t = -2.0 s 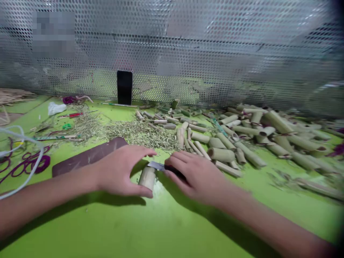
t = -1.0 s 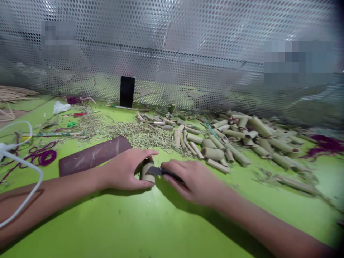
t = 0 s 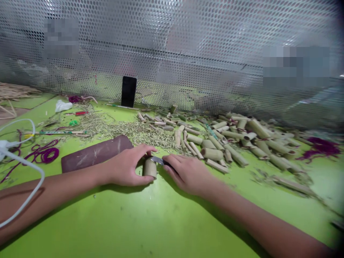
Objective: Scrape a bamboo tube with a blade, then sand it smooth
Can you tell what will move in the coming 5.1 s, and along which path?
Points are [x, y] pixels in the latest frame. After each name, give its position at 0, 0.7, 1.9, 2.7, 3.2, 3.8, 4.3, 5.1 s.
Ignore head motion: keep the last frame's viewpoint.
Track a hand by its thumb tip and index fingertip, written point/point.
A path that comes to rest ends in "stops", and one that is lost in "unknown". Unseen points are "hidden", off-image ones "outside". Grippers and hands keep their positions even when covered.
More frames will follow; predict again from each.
left hand: [153, 179]/[158, 152] [155, 183]/[158, 156] [157, 183]/[160, 152] [156, 180]/[158, 158] [155, 181]/[158, 160] [158, 184]/[163, 154] [158, 188]/[164, 157] [157, 188]/[163, 158]
right hand: [164, 165]/[163, 165] [158, 163]/[158, 162] [161, 162]/[159, 159] [160, 163]/[161, 164] [162, 167]/[158, 165] [164, 169]/[153, 162] [163, 168]/[158, 170] [163, 169]/[158, 169]

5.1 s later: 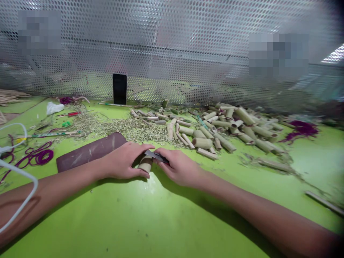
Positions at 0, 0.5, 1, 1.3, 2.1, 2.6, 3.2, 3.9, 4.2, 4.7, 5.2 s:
short bamboo tube: [146, 165] [142, 158] [143, 159] [143, 161] [143, 161] [143, 162] [144, 162] [144, 164] [144, 166] [143, 159] [147, 170]
dark metal blade: [157, 157] [162, 157] [162, 150] [153, 152] [152, 152] [153, 154] [155, 154] [156, 154] [153, 157] [166, 145] [155, 158]
left hand: [152, 179]/[157, 151] [148, 172]/[152, 146] [148, 170]/[151, 144] [148, 171]/[154, 146] [150, 174]/[153, 150] [150, 175]/[152, 152] [150, 175]/[155, 146] [149, 177]/[157, 143] [148, 180]/[157, 144] [147, 173]/[153, 143] [153, 185]/[159, 153]
right hand: [158, 161]/[153, 162] [160, 160]/[156, 162] [158, 154]/[157, 152] [154, 154]/[155, 157] [153, 155]/[153, 156] [154, 157]/[154, 158] [156, 157]/[156, 159] [154, 157]/[154, 161] [154, 161]/[150, 158] [163, 146]/[159, 145] [155, 159]/[158, 163]

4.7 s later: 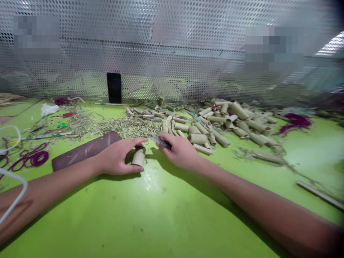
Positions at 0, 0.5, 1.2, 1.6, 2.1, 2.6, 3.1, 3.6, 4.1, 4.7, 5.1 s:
short bamboo tube: [139, 157] [143, 167] [142, 166] [142, 167] [142, 167] [141, 168] [142, 167] [141, 163] stops
dark metal blade: [162, 142] [151, 155] [148, 155] [147, 156] [148, 156] [151, 160] [154, 157] [167, 139] [150, 151] [150, 151] [150, 154]
left hand: [143, 170]/[149, 140] [149, 181]/[154, 151] [149, 183]/[155, 144] [150, 184]/[153, 150] [149, 183]/[149, 156] [149, 183]/[151, 154] [150, 182]/[155, 148] [148, 179]/[151, 143] [148, 174]/[150, 143] [150, 177]/[148, 150] [149, 178]/[150, 152]
right hand: [159, 143]/[155, 142] [151, 157]/[154, 160] [151, 155]/[153, 158] [149, 156]/[150, 158] [150, 158]/[154, 160] [153, 160]/[155, 164] [152, 160]/[148, 162] [158, 142]/[162, 147] [152, 152]/[153, 156] [151, 155]/[153, 157] [153, 157]/[154, 160]

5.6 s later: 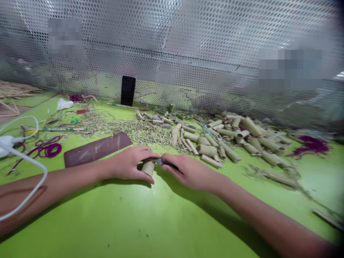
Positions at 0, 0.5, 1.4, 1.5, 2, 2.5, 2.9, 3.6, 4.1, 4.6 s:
dark metal blade: [162, 162] [159, 161] [161, 160] [161, 159] [161, 159] [161, 160] [161, 161] [169, 157] [167, 156] [156, 156]
left hand: [155, 186]/[161, 159] [156, 186]/[157, 159] [156, 185]/[163, 150] [156, 185]/[163, 153] [154, 183]/[163, 150] [154, 185]/[163, 153] [153, 185]/[164, 154] [151, 184]/[160, 150] stops
right hand: [161, 165]/[160, 169] [160, 165]/[161, 168] [159, 164]/[151, 159] [160, 163]/[152, 159] [160, 162]/[157, 161] [160, 163]/[156, 160] [161, 164]/[156, 161] [165, 160]/[159, 158] [162, 158]/[160, 157] [159, 158]/[160, 160]

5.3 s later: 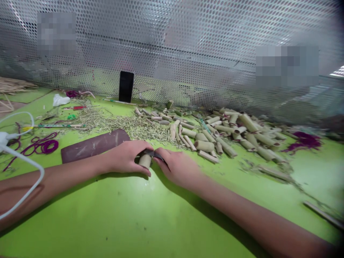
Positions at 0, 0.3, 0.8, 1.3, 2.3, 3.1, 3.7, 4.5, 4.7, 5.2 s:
dark metal blade: [155, 155] [155, 158] [157, 154] [158, 155] [157, 154] [159, 157] [159, 154] [171, 151] [168, 149] [155, 151]
left hand: [151, 177]/[154, 153] [152, 178]/[154, 156] [155, 177]/[157, 149] [155, 178]/[154, 154] [154, 176]/[154, 151] [152, 179]/[156, 154] [153, 180]/[161, 145] stops
right hand: [157, 157]/[157, 158] [156, 160]/[156, 162] [157, 154]/[158, 157] [157, 157]/[158, 161] [157, 155]/[158, 158] [158, 160]/[158, 162] [157, 156]/[155, 159] [162, 151]/[158, 151] [165, 151]/[161, 150] [157, 153]/[159, 158]

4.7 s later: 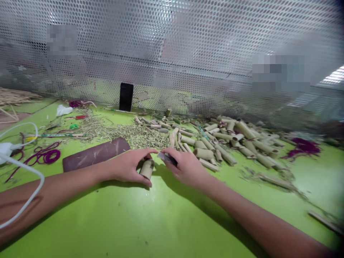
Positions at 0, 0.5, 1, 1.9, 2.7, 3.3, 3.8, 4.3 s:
dark metal blade: [168, 158] [155, 160] [153, 160] [154, 159] [155, 165] [154, 159] [152, 159] [151, 159]
left hand: [152, 189]/[159, 152] [152, 188]/[160, 153] [154, 188]/[161, 157] [155, 186]/[154, 159] [151, 187]/[156, 164] [152, 188]/[159, 153] [155, 190]/[155, 157] [154, 190]/[154, 158]
right hand: [165, 159]/[160, 158] [156, 162]/[159, 167] [157, 162]/[155, 162] [156, 162]/[157, 164] [156, 168]/[157, 170] [158, 162]/[158, 164] [154, 162]/[154, 161] [155, 162]/[154, 162]

